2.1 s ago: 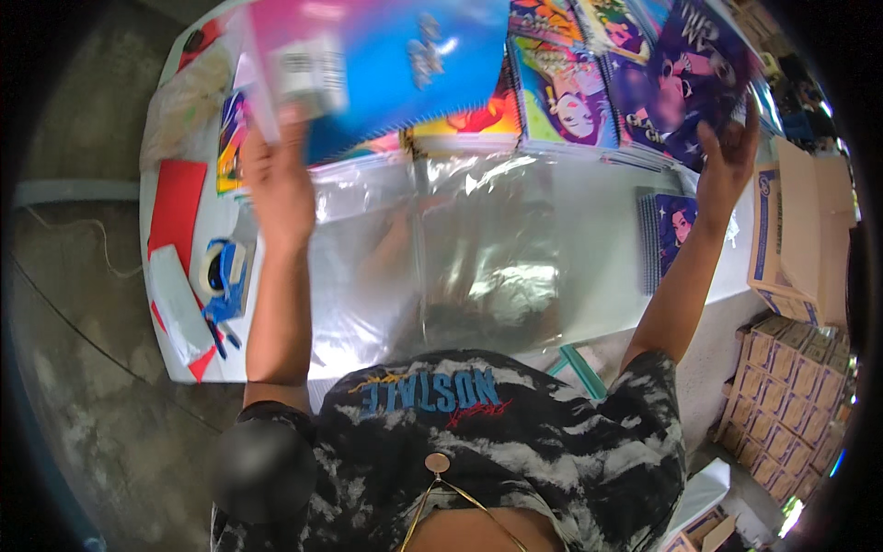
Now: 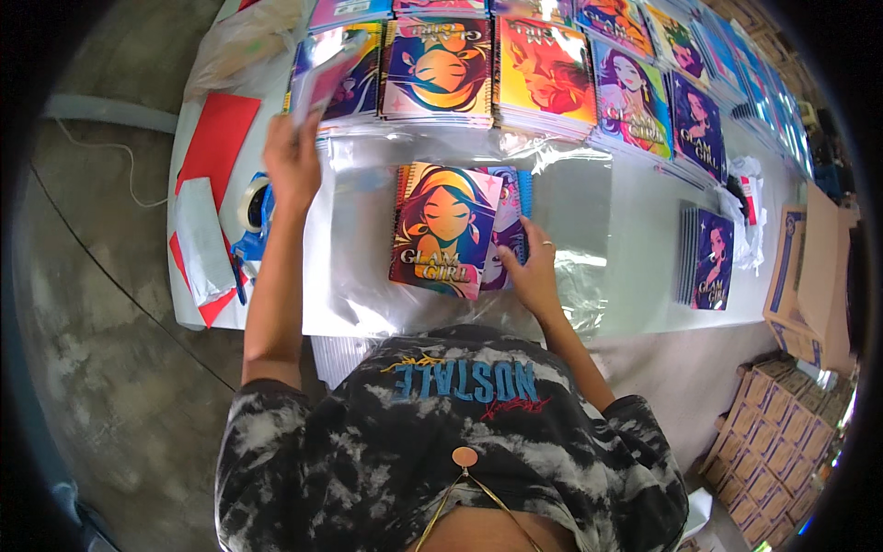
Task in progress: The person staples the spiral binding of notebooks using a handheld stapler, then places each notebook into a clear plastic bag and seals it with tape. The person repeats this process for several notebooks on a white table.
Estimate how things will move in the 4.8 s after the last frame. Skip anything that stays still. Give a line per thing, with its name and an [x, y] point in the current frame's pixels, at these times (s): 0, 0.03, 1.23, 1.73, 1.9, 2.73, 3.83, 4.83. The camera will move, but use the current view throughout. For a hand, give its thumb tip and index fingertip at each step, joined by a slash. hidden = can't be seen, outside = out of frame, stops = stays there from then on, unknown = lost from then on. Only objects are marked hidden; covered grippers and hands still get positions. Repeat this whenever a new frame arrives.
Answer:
yellow and navy Glam Girl notebook: [326, 76] [304, 88] [451, 223] hidden hidden hidden hidden hidden
purple and blue portrait notebook: hidden hidden outside [433, 229] [400, 217] hidden hidden hidden
pink and cyan Glam Girl notebook: hidden hidden outside [543, 193] [452, 240] [442, 252] [442, 252] hidden
orange and purple Glam Girl notebook: [613, 19] [613, 19] [613, 19] [613, 19] [613, 19] outside [497, 245] [480, 236]
notebook with blue-pink back and white labels: hidden hidden [675, 41] [675, 41] [675, 41] [675, 41] [675, 41] [701, 32]
left hand: [310, 124]/[304, 110] [300, 125]/[298, 115] outside [415, 261]/[389, 264] [365, 200]/[351, 212] [505, 1]/outside [403, 251]/[384, 262] [478, 249]/[458, 210]
right hand: [504, 246]/[528, 217] [508, 243]/[531, 216] outside [523, 117]/[506, 94] [499, 214]/[472, 204] [577, 3]/[576, 2] [522, 257]/[514, 234] [721, 73]/[719, 64]

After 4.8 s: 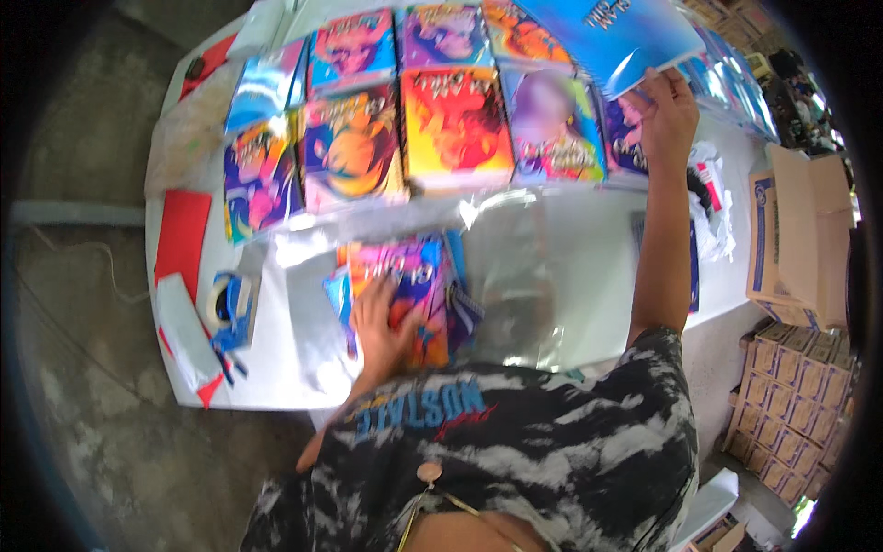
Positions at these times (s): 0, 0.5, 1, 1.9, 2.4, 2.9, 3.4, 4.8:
stack of spiral notebooks: [400, 301] [401, 305] [372, 342] [393, 365] [404, 350] [401, 313] [402, 324] [402, 324]
clear plastic wrapping sheet: [428, 283] [428, 283] [428, 283] [428, 283] [428, 283] [428, 283] [418, 299] [414, 322]
notebook with blue-pink back and white labels: [614, 30] [380, 306] [356, 364] [394, 396] [405, 384] [399, 313] [401, 322] [401, 322]
left hand: [418, 314]/[395, 281] [361, 299]/[334, 289] [338, 339]/[327, 301] [374, 375]/[359, 317] [404, 356]/[393, 326] [389, 306]/[381, 310] [327, 299]/[315, 288] [298, 317]/[310, 315]
right hand: [646, 72]/[643, 61] [446, 278]/[471, 263] [415, 358]/[440, 308] [431, 384]/[454, 300] [423, 349]/[436, 317] [432, 300]/[454, 311] [524, 298]/[532, 289] [526, 329]/[517, 329]

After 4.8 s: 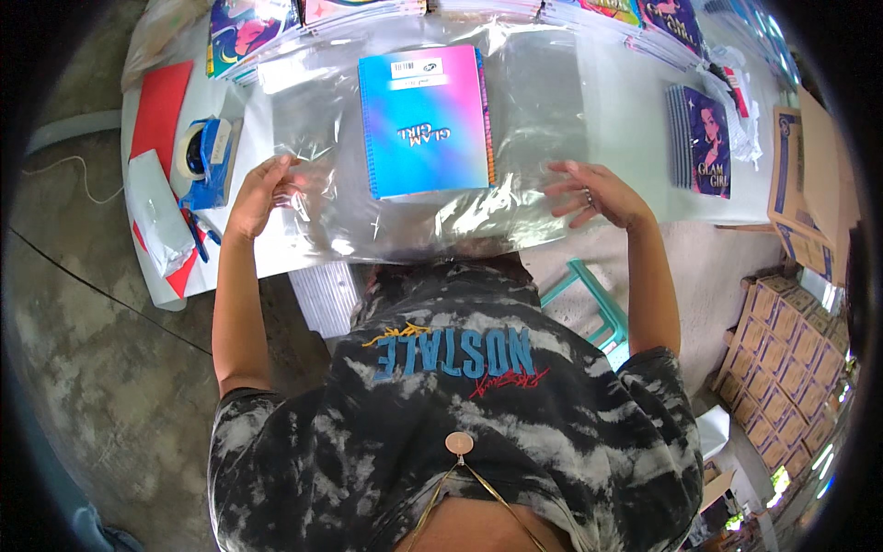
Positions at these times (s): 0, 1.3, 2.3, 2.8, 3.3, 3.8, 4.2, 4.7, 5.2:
stack of spiral notebooks: [426, 123] [426, 123] [425, 132] [427, 133] [427, 133] [427, 133] [421, 135] [402, 104] [415, 98]
clear plastic wrapping sheet: [430, 159] [441, 143] [407, 158] [395, 164] [388, 167] [405, 157] [426, 155] [406, 177] [415, 165]
blue tape dispenser: [207, 163] [207, 163] [207, 163] [212, 161] [238, 170] [229, 182] stops
notebook with blue-pink back and white labels: [424, 123] [424, 123] [425, 132] [427, 133] [427, 133] [427, 133] [421, 135] [410, 155] [413, 139]
left hand: [286, 156]/[301, 160] outside [461, 249]/[454, 199] [223, 191]/[191, 193] [234, 184]/[248, 191] [243, 140]/[255, 137] [354, 117]/[328, 119] [325, 117]/[313, 83] [485, 156]/[406, 74]
right hand: [569, 163]/[552, 174] [415, 153]/[428, 154] [424, 161]/[434, 163] [442, 166]/[431, 148] [440, 162]/[410, 88] [439, 161]/[412, 88] [416, 148]/[425, 61] [446, 109]/[487, 38] [428, 122]/[457, 58]

